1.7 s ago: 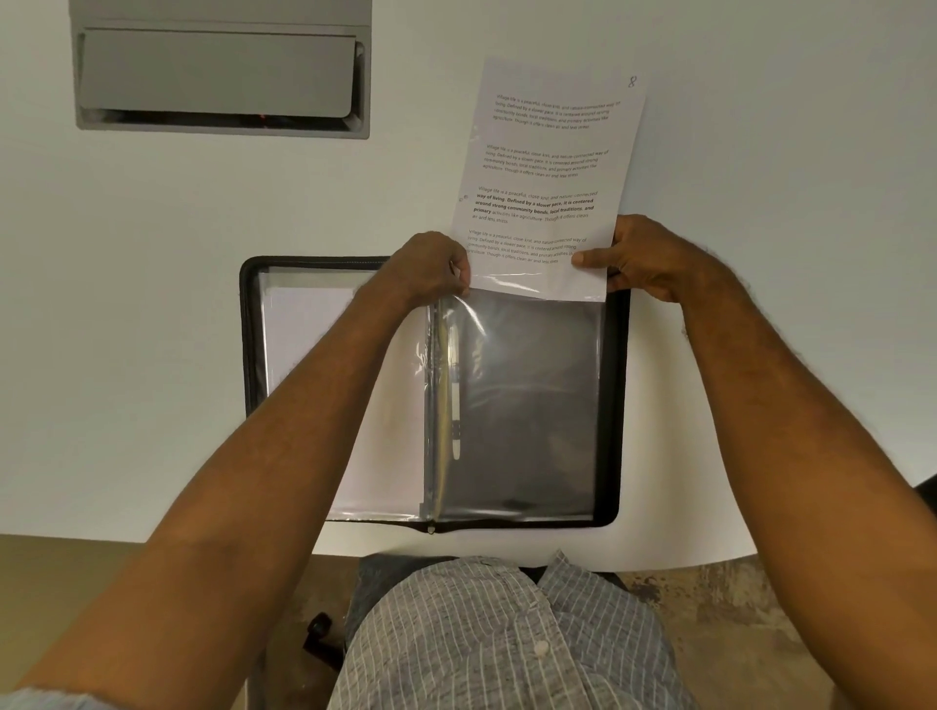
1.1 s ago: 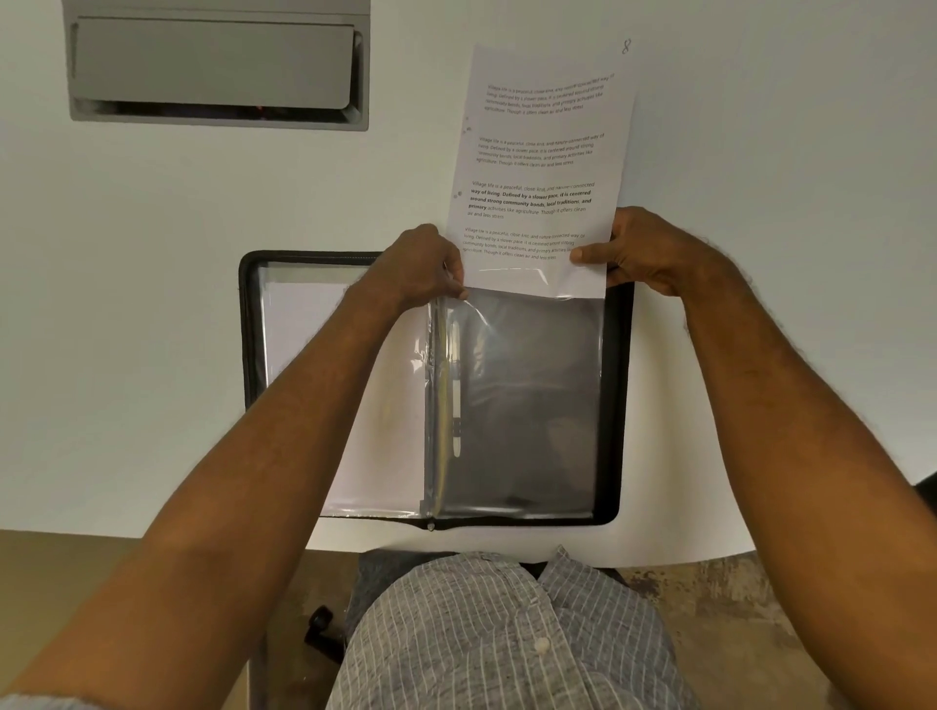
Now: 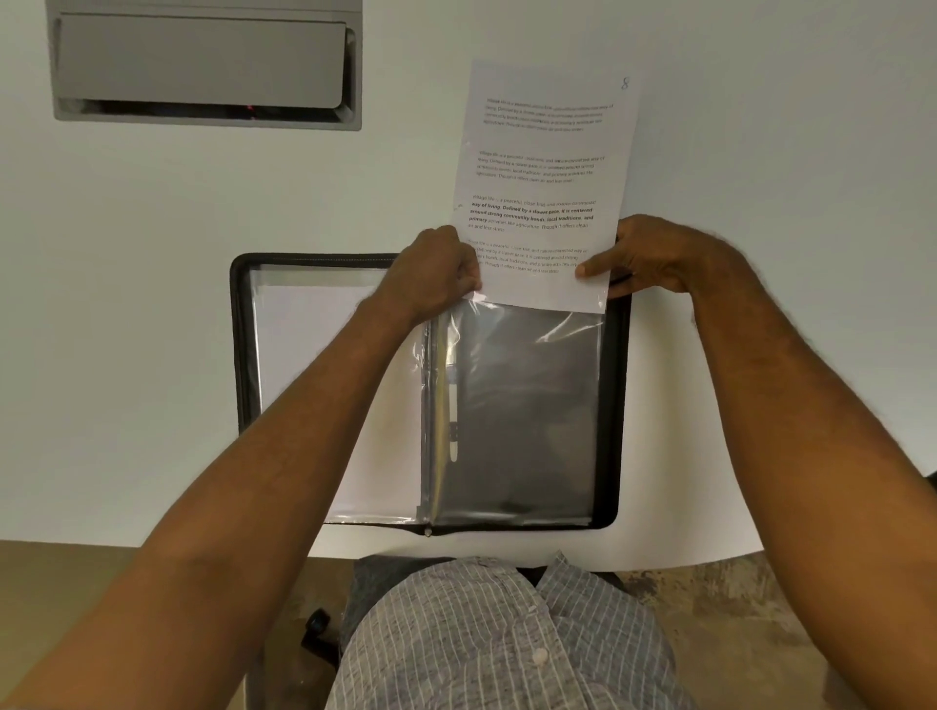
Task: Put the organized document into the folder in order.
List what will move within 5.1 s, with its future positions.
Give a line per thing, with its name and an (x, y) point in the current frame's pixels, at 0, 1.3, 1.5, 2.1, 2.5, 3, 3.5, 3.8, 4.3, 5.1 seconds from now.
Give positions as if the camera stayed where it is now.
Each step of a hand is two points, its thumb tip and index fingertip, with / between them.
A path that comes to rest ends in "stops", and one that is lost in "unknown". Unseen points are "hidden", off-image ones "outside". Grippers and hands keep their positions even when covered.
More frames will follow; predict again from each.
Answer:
printed sheet numbered 8: (545, 190) (524, 253) (529, 254) (529, 239) (521, 239) (511, 241) (343, 233) (314, 258) (331, 257) (334, 264)
left hand: (472, 286)/(469, 286) (478, 280)/(468, 275) (478, 281)/(470, 276) (487, 281)/(484, 279) (482, 276)/(481, 283) (504, 252)/(497, 268) (304, 300)/(338, 298) (242, 307)/(269, 322) (251, 303)/(268, 318) (255, 287)/(261, 307)
right hand: (576, 263)/(574, 242) (572, 218)/(573, 205) (573, 216)/(574, 197) (581, 201)/(575, 183) (552, 250)/(550, 230) (530, 229)/(524, 226) (342, 278)/(327, 285) (327, 289)/(311, 285) (373, 182)/(418, 158) (382, 213)/(396, 195)

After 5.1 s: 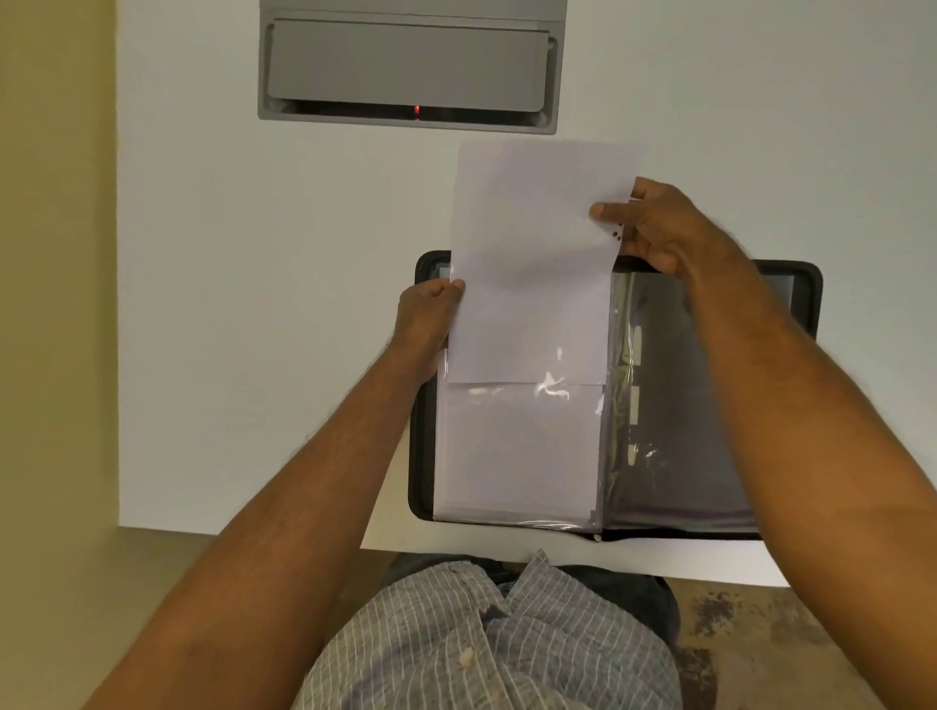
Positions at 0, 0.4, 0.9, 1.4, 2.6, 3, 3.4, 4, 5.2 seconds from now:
printed sheet numbered 8: (536, 263) (538, 281) (533, 294) (530, 355) (524, 376) (521, 393) (521, 403) stops
black zip folder with clear sleeves: (613, 398) (613, 398) (613, 398) (613, 398) (613, 398) (613, 398) (613, 398) (612, 401) (766, 524)
left hand: (459, 284)/(468, 303) (460, 281)/(473, 293) (458, 284)/(470, 291) (456, 285)/(468, 295) (466, 288)/(470, 299) (467, 317)/(466, 329) (459, 341)/(452, 360) (447, 364)/(422, 378) (647, 431)/(648, 427)
right hand: (590, 214)/(594, 198) (587, 242)/(583, 215) (582, 205)/(582, 192) (573, 271)/(565, 262) (545, 294)/(561, 295) (543, 298)/(553, 294) (552, 295)/(549, 272) (611, 450)/(623, 414) (697, 498)/(724, 416)

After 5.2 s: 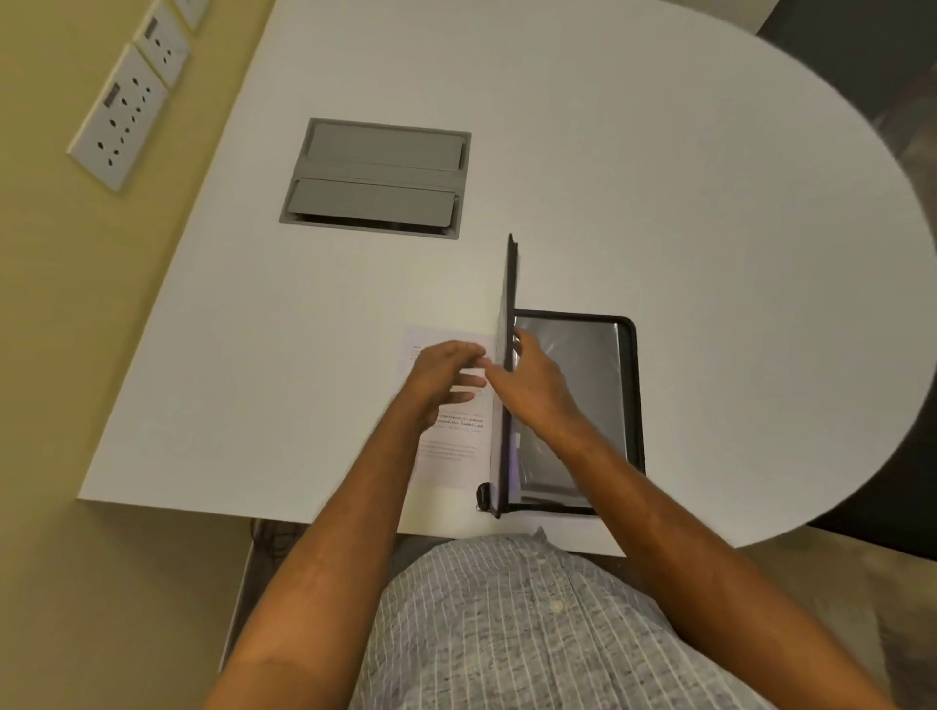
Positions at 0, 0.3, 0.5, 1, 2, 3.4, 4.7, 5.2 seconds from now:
printed sheet numbered 9: (452, 417) (445, 406) (443, 405) (448, 406) (342, 308) (339, 292) (420, 348) (416, 351)
black zip folder with clear sleeves: (545, 403) (545, 396) (544, 396) (546, 396) (502, 379) (434, 376) stops
left hand: (475, 350)/(482, 357) (427, 406)/(397, 400) (428, 421)/(383, 407) (412, 403)/(396, 407) (304, 316)/(309, 312) (314, 307)/(316, 306) (379, 372)/(385, 375) (375, 376)/(380, 375)
right hand: (485, 359)/(504, 324) (517, 365)/(514, 357) (521, 365)/(513, 361) (517, 363)/(512, 359) (436, 325)/(449, 311) (400, 317)/(398, 334) (460, 405)/(466, 401) (487, 436)/(540, 435)

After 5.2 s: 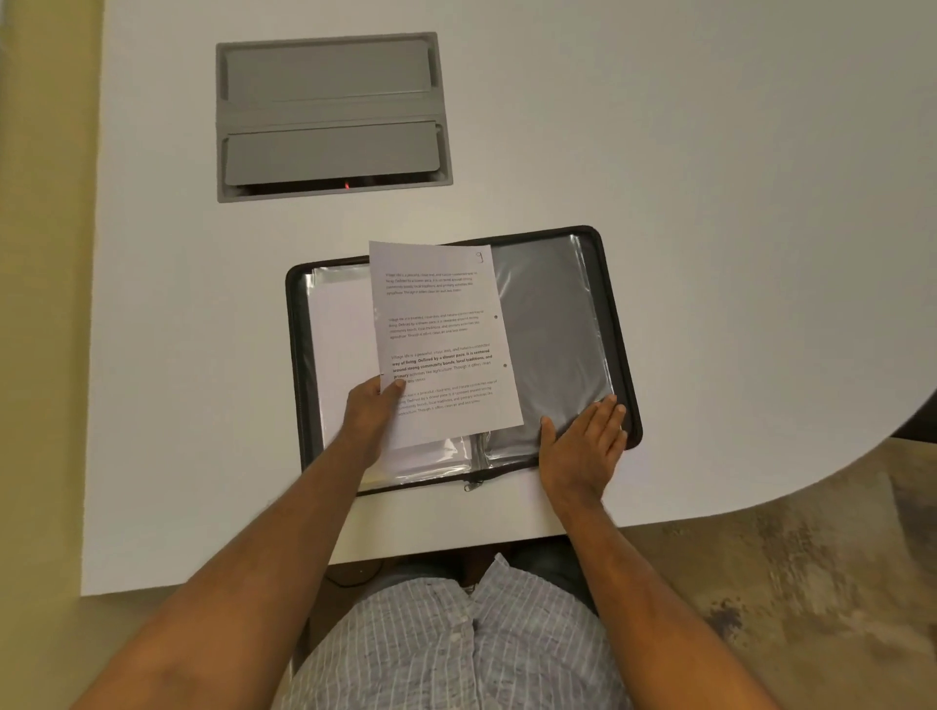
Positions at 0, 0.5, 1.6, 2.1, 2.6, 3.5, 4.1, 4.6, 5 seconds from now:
printed sheet numbered 9: (444, 341) (456, 338) (605, 244) (622, 197) (601, 187) (605, 184) (593, 198) (600, 116) (567, 117)
left hand: (401, 382)/(405, 377) (419, 375)/(424, 370) (524, 299)/(480, 248) (502, 279)/(503, 277) (534, 307)/(524, 263) (542, 281)/(526, 253) (503, 247)/(506, 249) stops
right hand: (545, 421)/(604, 407) (558, 424)/(575, 411) (646, 254)/(650, 247) (661, 220)/(666, 212) (627, 212)/(630, 209) (611, 206)/(619, 203) (606, 227)/(610, 220) (594, 184)/(601, 182) (575, 182)/(578, 185)

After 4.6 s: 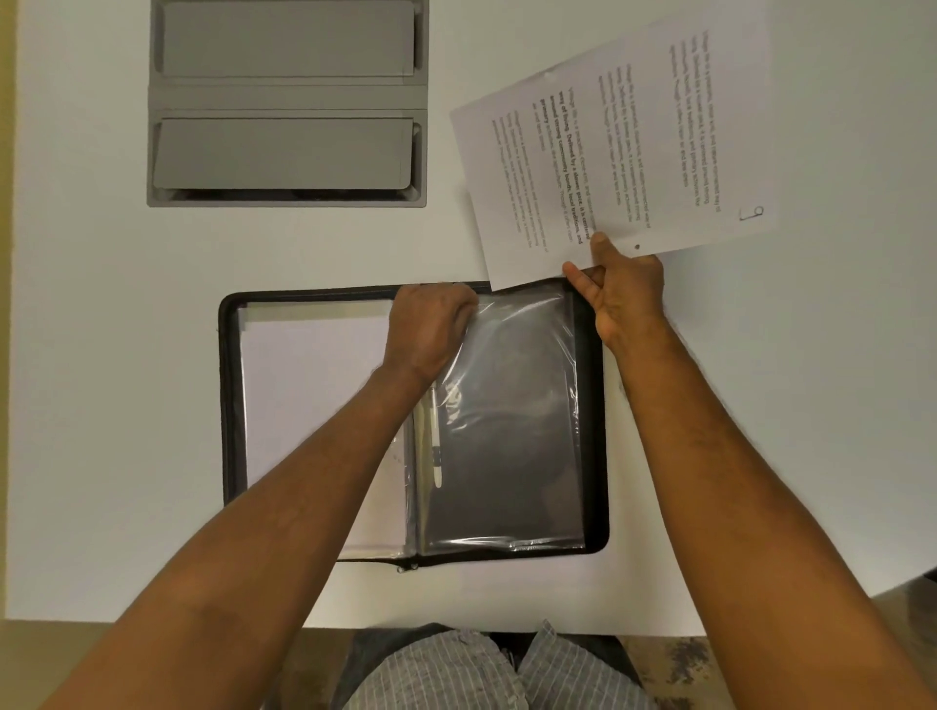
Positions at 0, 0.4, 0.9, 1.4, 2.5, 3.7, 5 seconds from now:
printed sheet numbered 9: (615, 149) (571, 144) (523, 189) (514, 192) (517, 175) (502, 230) (496, 329)
left hand: (470, 304)/(472, 310) (476, 306)/(480, 309) (475, 304)/(473, 305) (419, 301)/(429, 306) (428, 302)/(430, 302) (431, 284)/(418, 270) (430, 285)/(414, 261)
right hand: (593, 241)/(607, 233) (571, 233)/(577, 232) (554, 243)/(556, 229) (556, 228)/(555, 210) (560, 212)/(555, 197) (549, 258)/(545, 245) (536, 262)/(538, 249)

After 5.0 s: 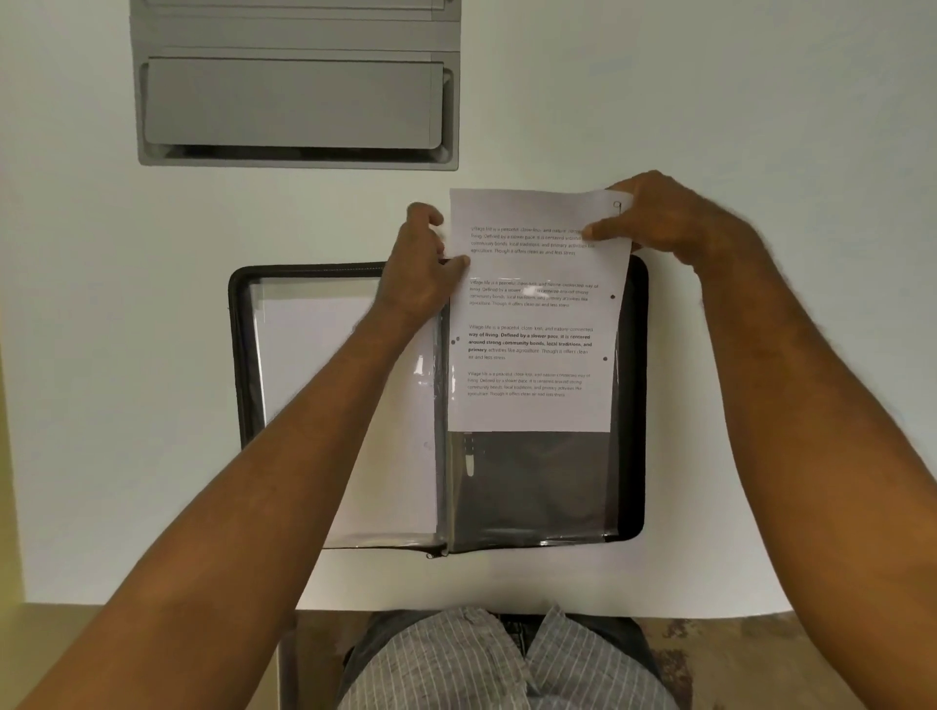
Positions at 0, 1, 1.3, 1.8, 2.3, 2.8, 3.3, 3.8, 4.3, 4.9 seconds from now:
printed sheet numbered 9: (534, 310) (536, 319) (536, 323) (533, 338) (533, 340) (535, 367) (536, 394) (538, 416) (541, 424) (412, 498)
left hand: (465, 262)/(446, 234) (494, 288)/(493, 263) (504, 295)/(498, 275) (510, 307)/(508, 293) (511, 314)/(519, 295) (518, 294)/(527, 278) (513, 284)/(515, 287) (510, 273)/(514, 282) (509, 286)/(509, 275) (328, 427)/(403, 420)
right hand: (584, 238)/(584, 222) (578, 213)/(567, 213) (576, 214)/(566, 215) (572, 231)/(563, 235) (549, 227)/(542, 229) (542, 256)/(539, 259) (545, 295)/(547, 290) (555, 300)/(561, 279) (589, 388)/(597, 373) (450, 521)/(401, 502)

